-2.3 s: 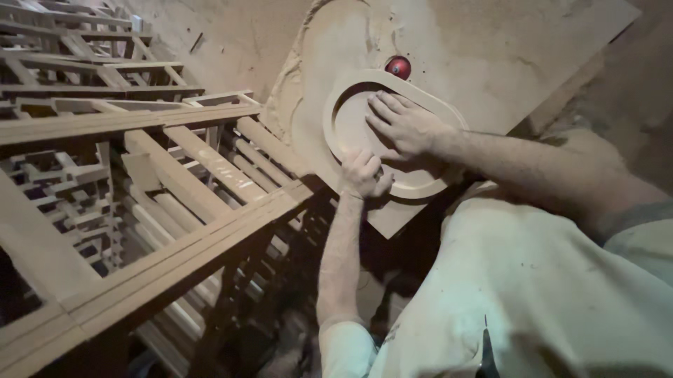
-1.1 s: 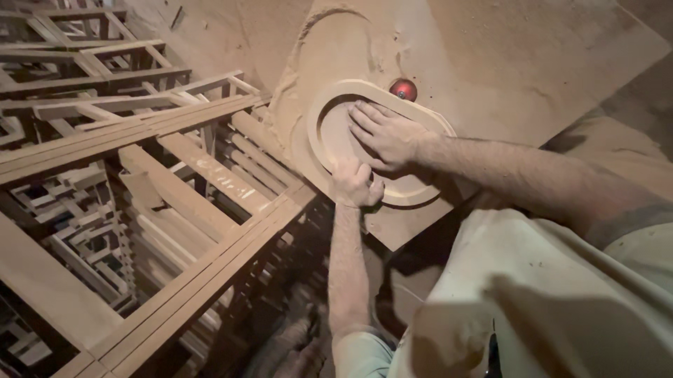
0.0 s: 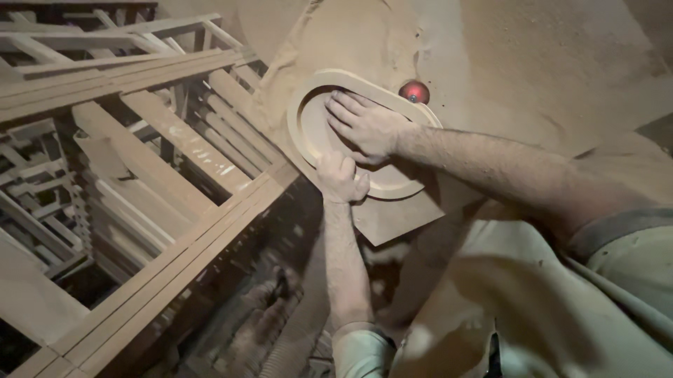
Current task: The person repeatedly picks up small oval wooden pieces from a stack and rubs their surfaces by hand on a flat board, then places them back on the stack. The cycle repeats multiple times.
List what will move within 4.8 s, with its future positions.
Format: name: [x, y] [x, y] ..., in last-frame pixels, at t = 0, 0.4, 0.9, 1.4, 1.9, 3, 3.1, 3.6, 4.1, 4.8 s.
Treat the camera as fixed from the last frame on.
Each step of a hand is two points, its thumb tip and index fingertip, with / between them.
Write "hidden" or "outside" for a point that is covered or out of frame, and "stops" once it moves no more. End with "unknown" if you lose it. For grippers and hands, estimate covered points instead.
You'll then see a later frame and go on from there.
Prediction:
oval wooden tray: [364, 134] [360, 140] [366, 151] [370, 153] [367, 142] [382, 156] [383, 158] [391, 162] [401, 162] [416, 156]
left hand: [370, 170]/[353, 167] [372, 174]/[356, 170] [388, 181]/[373, 187] [398, 177]/[390, 188] [387, 178]/[387, 181] [357, 178]/[337, 146] [360, 180]/[338, 150] [383, 192]/[353, 171] [409, 194]/[374, 185] [432, 199]/[389, 179]
right hand: [352, 151]/[331, 112] [353, 159]/[325, 123] [352, 167]/[324, 147] [350, 171]/[334, 165] [361, 161]/[352, 118] [377, 177]/[356, 135] [379, 178]/[356, 137] [394, 179]/[357, 147] [402, 172]/[365, 162] [397, 169]/[387, 133]

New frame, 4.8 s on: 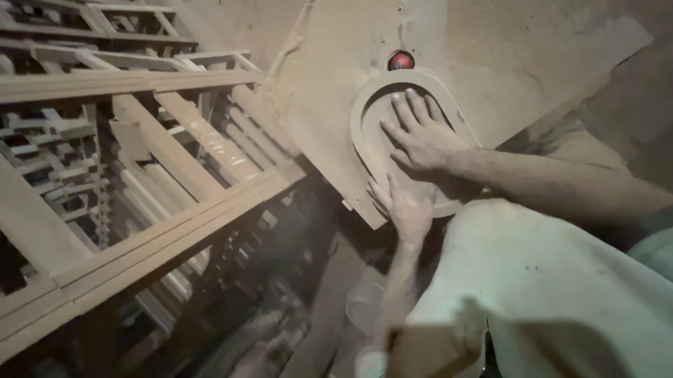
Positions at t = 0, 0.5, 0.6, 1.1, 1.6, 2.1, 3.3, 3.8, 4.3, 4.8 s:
oval wooden tray: [414, 144] [412, 143] [413, 143] [418, 141] [404, 139] [389, 137] [375, 136] [427, 120] [376, 128] [368, 119]
left hand: [432, 190]/[389, 171] [417, 195]/[409, 197] [420, 194]/[413, 198] [443, 188]/[435, 191] [434, 184]/[427, 187] [421, 177]/[414, 180] [416, 157]/[412, 162] [473, 150]/[460, 161] [426, 150]/[414, 162] [409, 144]/[402, 154]
right hand: [395, 153]/[385, 119] [387, 153]/[377, 114] [388, 154]/[376, 114] [386, 152]/[366, 116] [373, 152]/[350, 118] [360, 149]/[335, 117] [351, 162]/[326, 146] [397, 145]/[381, 105] [360, 151]/[339, 115] [372, 133]/[362, 98]

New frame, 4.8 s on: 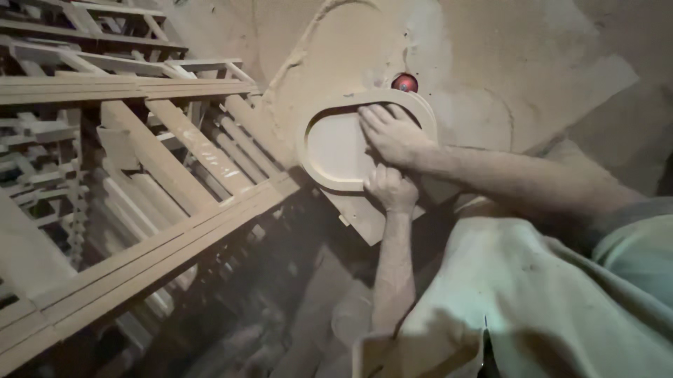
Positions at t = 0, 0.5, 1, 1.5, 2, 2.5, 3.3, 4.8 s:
oval wooden tray: [367, 140] [366, 142] [366, 144] [372, 155] [373, 155] [371, 150] [381, 159] [395, 154]
left hand: [406, 166]/[398, 175] [320, 135]/[295, 109] [318, 131]/[298, 111] [323, 166]/[299, 157] [330, 180]/[311, 169] [341, 173]/[310, 149] [373, 193]/[344, 158] [410, 182]/[370, 156]
right hand: [370, 153]/[362, 118] [374, 159]/[372, 119] [374, 159]/[364, 120] [380, 163]/[355, 133] [374, 150]/[350, 140] [361, 158]/[349, 125] [375, 168]/[349, 138] [371, 158]/[355, 131]

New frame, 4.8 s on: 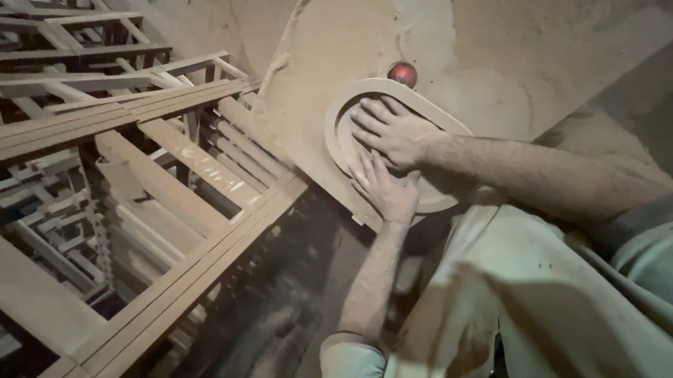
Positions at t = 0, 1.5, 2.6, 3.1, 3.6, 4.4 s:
oval wooden tray: [400, 146] [369, 130] [372, 110] [349, 71] [466, 59] [450, 245]
left hand: [419, 172]/[374, 150] [313, 148]/[288, 136] [346, 151]/[321, 131] [330, 102]/[296, 95] [482, 205]/[480, 193] [466, 281]/[470, 266]
right hand: [375, 155]/[355, 129] [357, 138]/[332, 133] [370, 131]/[340, 129] [368, 81]/[330, 83] outside [496, 234]/[474, 221]

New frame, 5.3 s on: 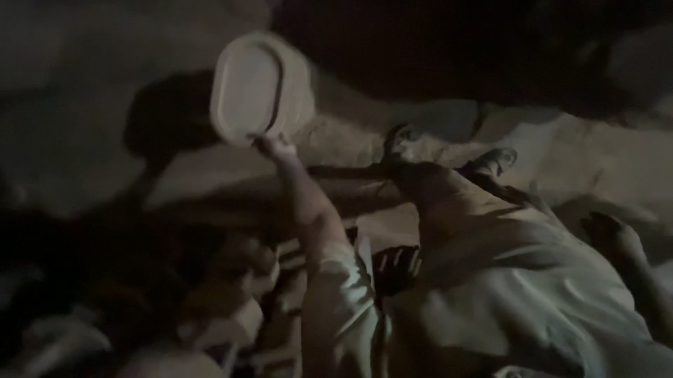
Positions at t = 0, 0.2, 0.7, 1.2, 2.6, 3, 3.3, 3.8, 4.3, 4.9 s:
oval wooden tray: [250, 90] [250, 93] hidden hidden [264, 80] stops
oval wooden tray: [667, 283] [667, 283] [667, 283] outside outside outside outside outside outside outside
left hand: [253, 121]/[239, 127] [259, 130]/[244, 132] [441, 149]/[431, 135] [517, 150]/[500, 131] outside outside outside outside outside outside
right hand: [570, 225]/[586, 219] [562, 248]/[578, 245] [551, 246]/[554, 251] [642, 253]/[642, 264] outside outside outside outside outside outside

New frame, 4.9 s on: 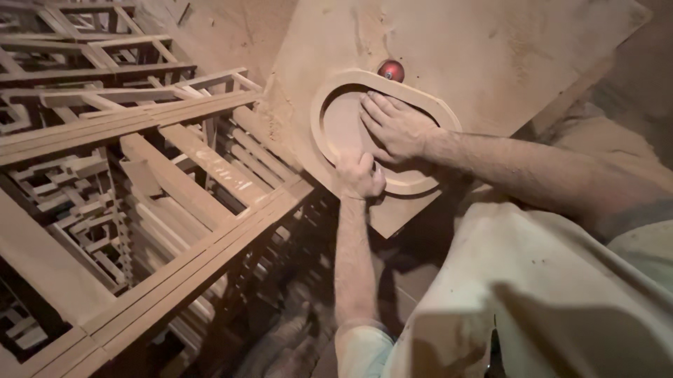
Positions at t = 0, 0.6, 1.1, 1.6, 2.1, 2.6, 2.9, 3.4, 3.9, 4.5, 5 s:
oval wooden tray: [385, 132] [374, 131] [363, 128] [359, 133] [363, 141] [360, 134] [357, 129] [384, 139] [367, 141] [369, 145] [377, 147]
left hand: [379, 166]/[371, 164] [373, 168]/[365, 165] [365, 166]/[353, 164] [370, 171]/[358, 169] [389, 170]/[381, 177] [382, 157]/[379, 167] [377, 159]/[378, 164] [356, 170]/[336, 133] [344, 168]/[321, 142] [358, 177]/[330, 159] [380, 182]/[352, 178]
right hand: [372, 149]/[365, 108] [367, 150]/[351, 110] [355, 147]/[339, 108] [354, 151]/[331, 117] [360, 152]/[331, 144] [349, 149]/[338, 136] [351, 145]/[345, 101] [371, 156]/[367, 108] [358, 157]/[345, 112] [367, 160]/[338, 119] [379, 159]/[341, 133]

